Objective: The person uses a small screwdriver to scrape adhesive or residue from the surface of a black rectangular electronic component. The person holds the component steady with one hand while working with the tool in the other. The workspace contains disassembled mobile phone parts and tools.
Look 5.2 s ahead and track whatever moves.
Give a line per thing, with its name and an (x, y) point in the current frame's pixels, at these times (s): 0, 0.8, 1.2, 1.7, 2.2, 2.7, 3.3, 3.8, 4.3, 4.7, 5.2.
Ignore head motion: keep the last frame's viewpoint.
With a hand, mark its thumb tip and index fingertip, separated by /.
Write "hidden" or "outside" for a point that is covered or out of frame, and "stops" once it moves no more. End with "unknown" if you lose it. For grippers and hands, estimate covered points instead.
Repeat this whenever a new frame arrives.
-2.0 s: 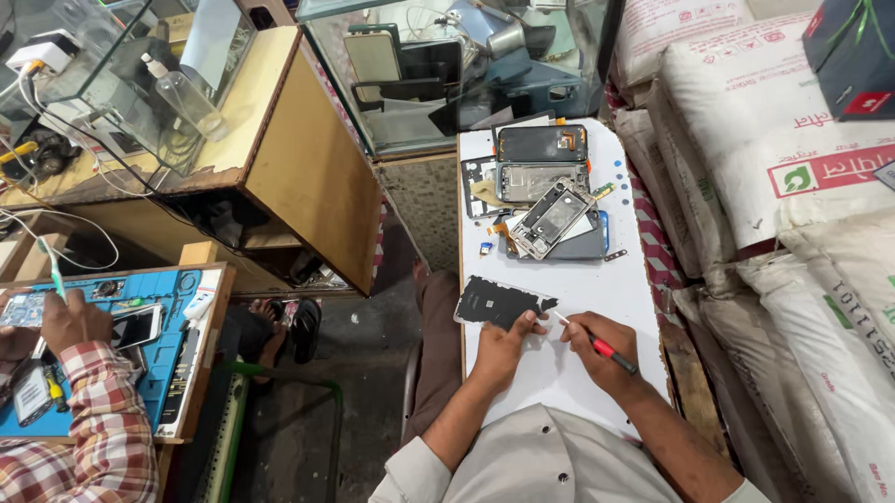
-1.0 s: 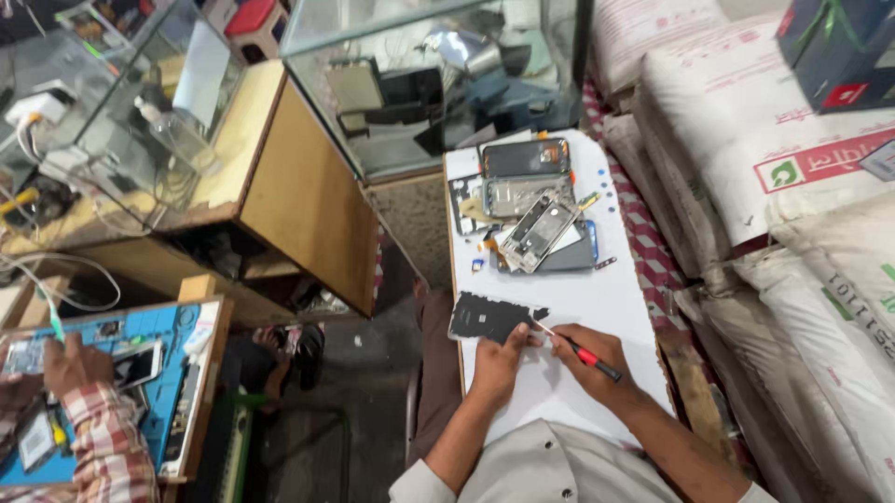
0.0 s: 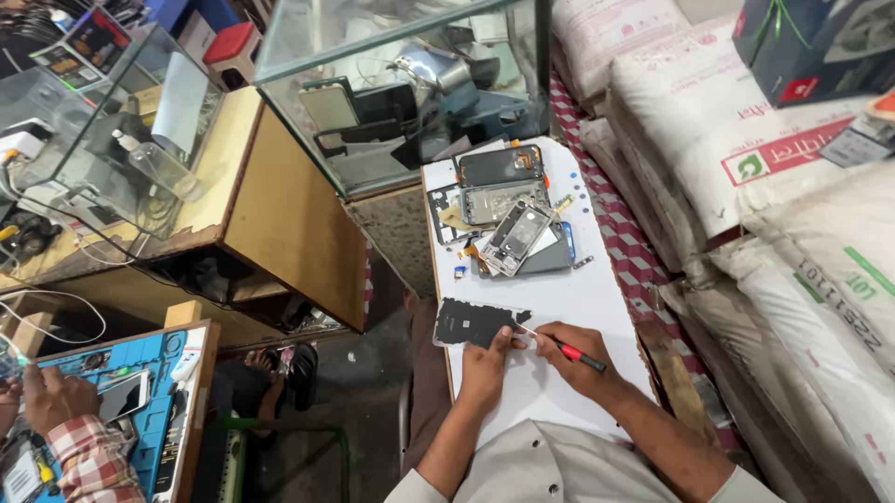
right hand: (541, 340)/(537, 339) (540, 344)/(537, 338) (539, 346)/(538, 339) (539, 344)/(537, 342) (540, 343)/(537, 341) (539, 344)/(536, 341) (539, 343)/(536, 342) (539, 344)/(537, 341) (543, 344)/(540, 339) (541, 342)/(539, 338) (553, 321)/(546, 320)

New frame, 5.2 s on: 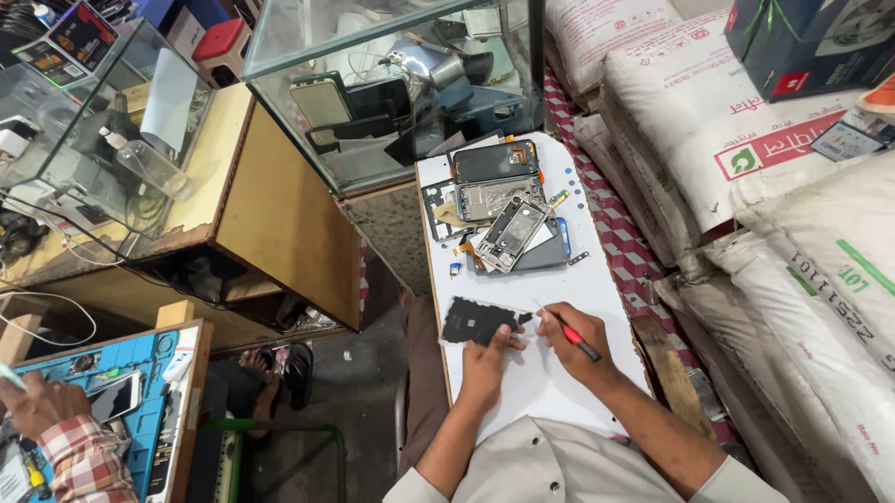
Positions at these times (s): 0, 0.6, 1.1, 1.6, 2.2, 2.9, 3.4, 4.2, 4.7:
red and black screwdriver: (571, 334) (570, 345) (568, 346) (563, 351) (567, 344) (559, 353) (551, 359) (550, 363) (558, 348)
right hand: (547, 315)/(540, 314) (540, 327)/(536, 327) (538, 332)/(535, 331) (535, 335)/(533, 332) (537, 331)/(533, 328) (533, 332)/(528, 327) (529, 344)/(526, 333) (526, 347)/(523, 339) (530, 337)/(528, 327)

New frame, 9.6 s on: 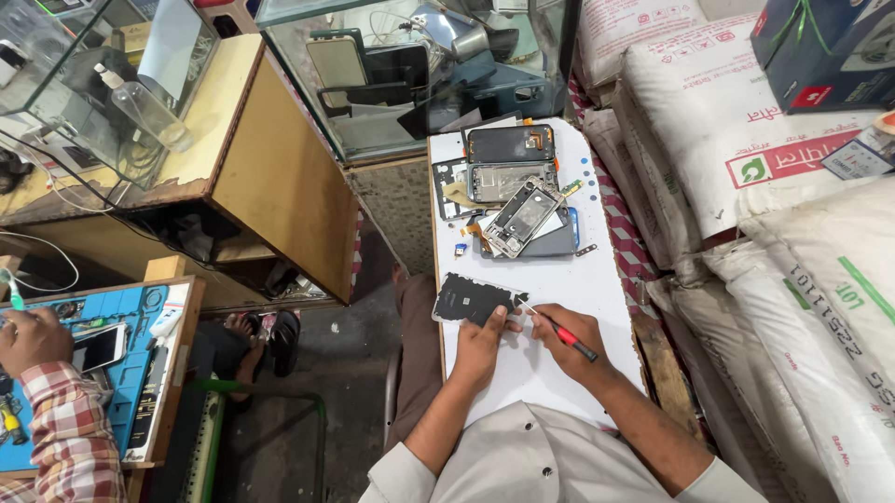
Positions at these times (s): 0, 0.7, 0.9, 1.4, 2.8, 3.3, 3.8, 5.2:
black phone back panel: (480, 303) (481, 301) (483, 303) (487, 300) (490, 287) (502, 286) (497, 281) (488, 301)
left hand: (502, 308)/(511, 312) (501, 307)/(513, 311) (502, 308)/(515, 316) (504, 306)/(516, 321) (510, 297)/(507, 297) (517, 296)/(513, 300) (513, 292)/(511, 306) (513, 303)/(510, 295)
right hand: (535, 325)/(529, 315) (531, 326)/(528, 317) (536, 324)/(530, 319) (535, 323)/(531, 316) (538, 314)/(539, 315) (539, 316)/(539, 313) (536, 313)/(539, 313) (551, 303)/(555, 298)

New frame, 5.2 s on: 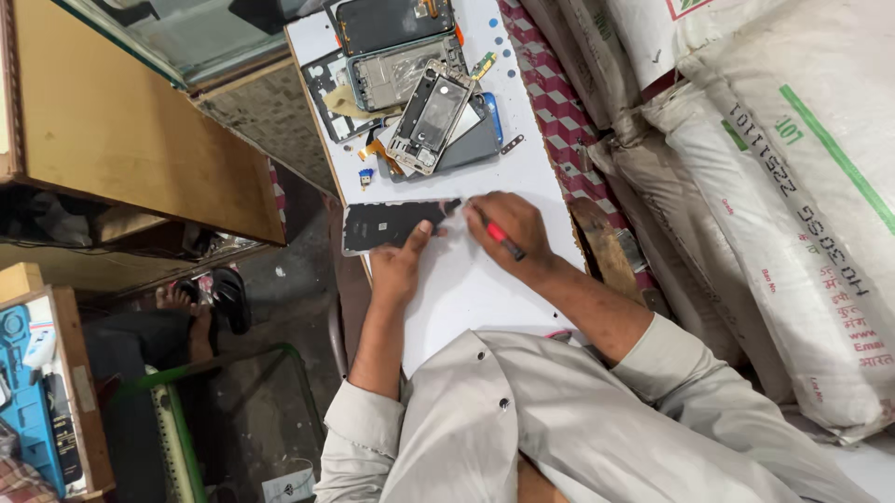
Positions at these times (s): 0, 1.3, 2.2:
black phone back panel: (399, 225) (411, 209) (433, 224)
left hand: (427, 222)/(423, 212) (416, 214)/(355, 193) (436, 225)/(388, 196)

